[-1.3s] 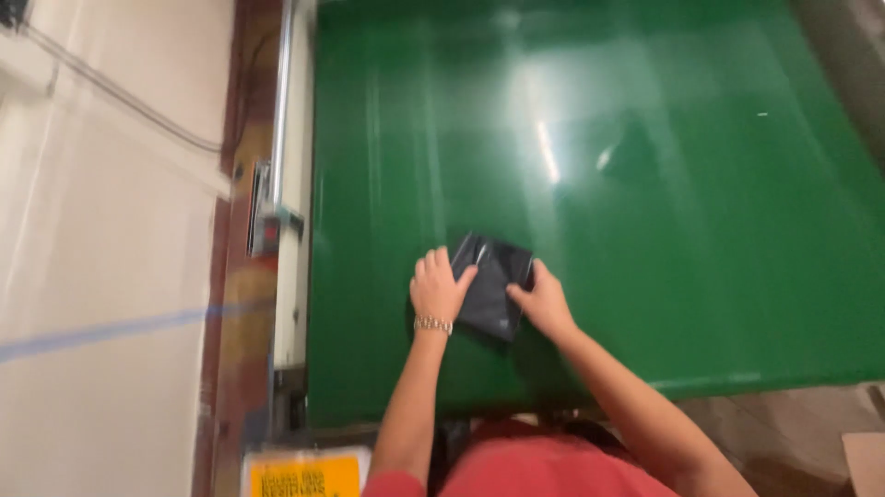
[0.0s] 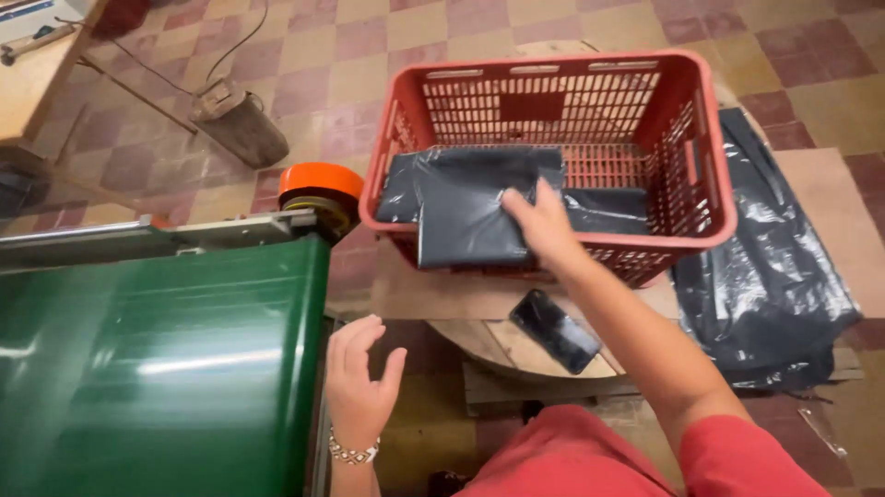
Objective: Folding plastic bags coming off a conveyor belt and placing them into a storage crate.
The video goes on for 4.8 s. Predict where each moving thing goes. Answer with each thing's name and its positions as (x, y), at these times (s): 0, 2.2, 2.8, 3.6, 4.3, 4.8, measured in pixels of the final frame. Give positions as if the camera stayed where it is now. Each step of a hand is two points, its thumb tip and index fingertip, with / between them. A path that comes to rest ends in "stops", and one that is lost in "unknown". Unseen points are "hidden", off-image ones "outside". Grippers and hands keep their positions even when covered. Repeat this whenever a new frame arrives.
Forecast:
black plastic bag: hidden outside outside outside outside (149, 393)
left hand: (396, 349)/(381, 331) outside outside outside (275, 455)/(238, 449) (285, 405)/(242, 424)
right hand: (508, 193)/(508, 178) (366, 315)/(350, 290) outside (232, 476)/(217, 464) (236, 329)/(244, 296) (247, 314)/(255, 300)

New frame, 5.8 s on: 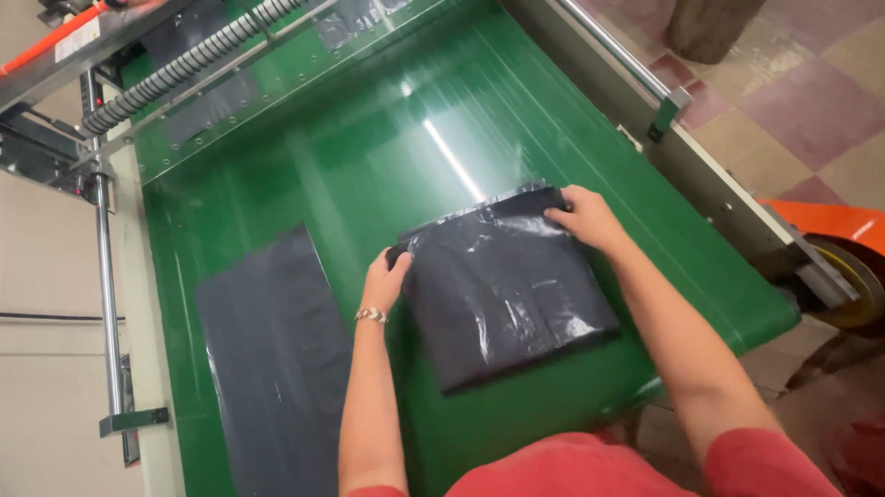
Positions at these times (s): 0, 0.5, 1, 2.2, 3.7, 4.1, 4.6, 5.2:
black plastic bag: (503, 287) (507, 280) (503, 281) (508, 317) (541, 330) stops
black plastic bag: (277, 370) (277, 370) (277, 370) (277, 370) (277, 370) (277, 370) (300, 390) (318, 416)
left hand: (409, 260)/(404, 257) (421, 258)/(400, 246) (449, 269)/(480, 265) (497, 345)/(467, 304) (469, 410)/(440, 389) outside/(377, 493) outside/(375, 485) outside
right hand: (546, 219)/(558, 212) (530, 210)/(541, 177) (528, 221)/(522, 200) (512, 327)/(524, 277) (547, 393)/(541, 386) (405, 463)/(387, 439) (390, 475)/(348, 475) (430, 493)/outside

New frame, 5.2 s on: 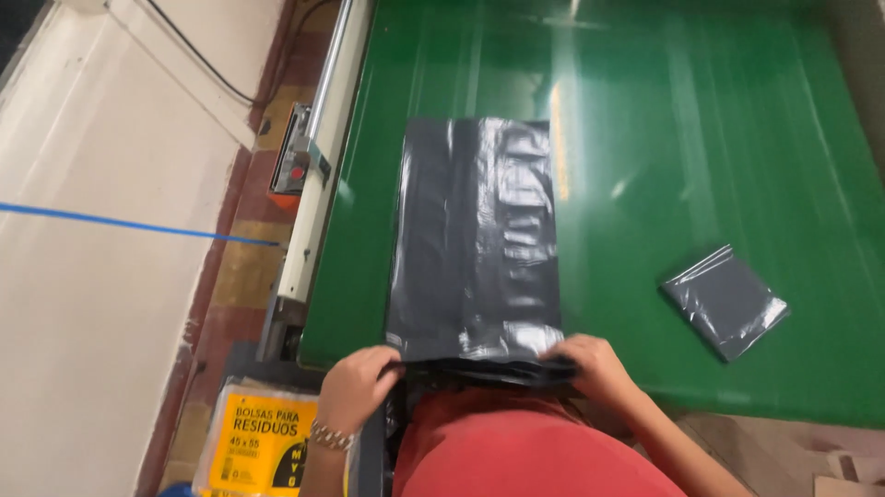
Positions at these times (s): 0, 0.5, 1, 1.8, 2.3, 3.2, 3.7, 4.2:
black plastic bag: (477, 251) (479, 239) (474, 247) (465, 262) (474, 267) (476, 297) (486, 272) (560, 290)
left hand: (395, 368)/(397, 360) (410, 170)/(405, 166) (414, 175)/(400, 160) (367, 236)/(401, 234) (470, 265)/(459, 233) (470, 302)/(468, 316) (471, 251)/(455, 259) (580, 270)/(569, 262)
right hand: (567, 366)/(544, 357) (538, 175)/(543, 171) (513, 175)/(527, 143) (539, 286)/(535, 280) (461, 270)/(470, 234) (470, 345)/(462, 332) (519, 286)/(508, 286) (613, 325)/(632, 312)

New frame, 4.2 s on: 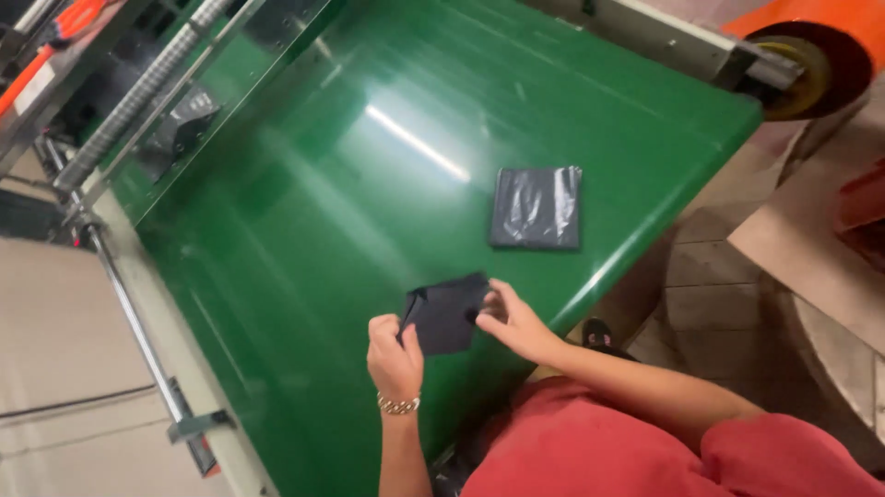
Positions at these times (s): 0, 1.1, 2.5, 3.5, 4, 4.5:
black plastic bag: (536, 208) (543, 219) outside outside outside hidden
black plastic bag: (445, 315) (539, 214) outside outside outside hidden
left hand: (408, 321)/(398, 323) (515, 201)/(493, 199) outside outside outside (685, 430)/(682, 418)
right hand: (481, 317)/(492, 286) (560, 213)/(577, 166) outside outside outside outside

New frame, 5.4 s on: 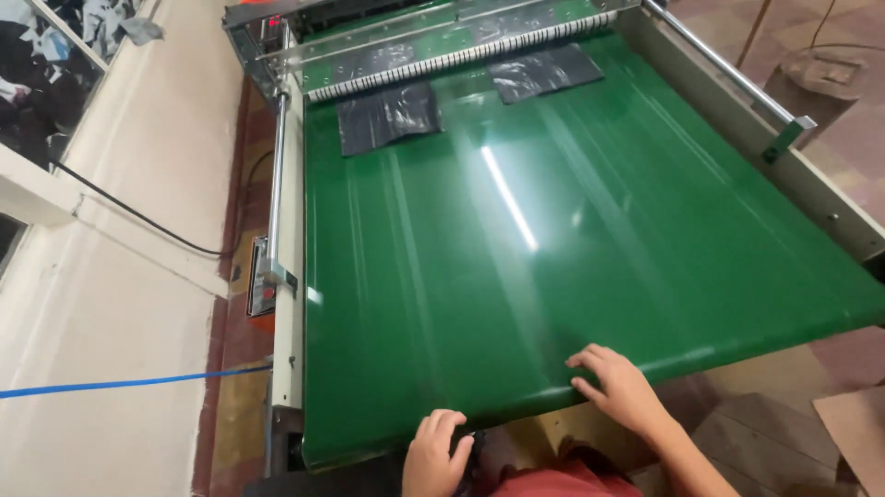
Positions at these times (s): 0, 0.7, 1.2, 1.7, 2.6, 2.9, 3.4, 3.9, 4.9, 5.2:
black plastic bag: (542, 69) (542, 69) (658, 204) (652, 200) (629, 230) (623, 232) (626, 217) (623, 222) (632, 250) (639, 249)
left hand: (468, 438)/(464, 421) (616, 375)/(614, 354) (685, 370)/(672, 324) (689, 336)/(661, 308) (564, 186)/(554, 187) (548, 197)/(537, 201) (610, 202)/(597, 194) (552, 211)/(577, 214) (601, 279)/(575, 242) (584, 283)/(575, 289)
right hand: (573, 380)/(571, 367) (706, 300)/(723, 283) (741, 292)/(786, 288) (746, 246)/(758, 234) (683, 199)/(687, 199) (659, 197)/(668, 193) (646, 193)/(659, 179) (688, 232)/(684, 226) (652, 248)/(671, 215) (610, 302)/(604, 261)

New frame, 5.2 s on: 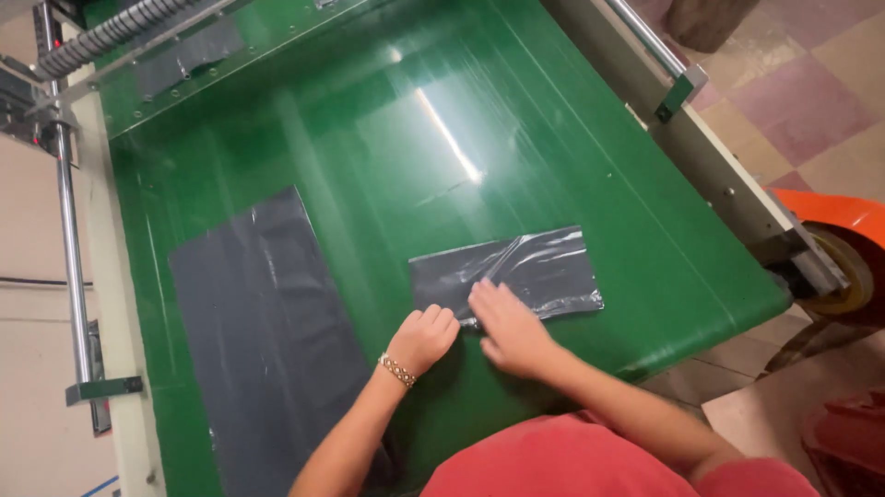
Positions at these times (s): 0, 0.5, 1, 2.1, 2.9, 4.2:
black plastic bag: (506, 277) (534, 291) stops
black plastic bag: (270, 345) (270, 345) (270, 345) (309, 336) (349, 323) (343, 346)
left hand: (453, 325)/(445, 331) (497, 286)/(493, 291) (469, 357)/(445, 331) (344, 491)/(323, 461) (204, 335)/(200, 331) (177, 381)/(227, 358)
right hand: (485, 340)/(470, 297) (555, 311)/(548, 302) (548, 356)/(546, 349) (337, 457)/(341, 447) (347, 293)/(350, 292) (356, 364)/(343, 368)

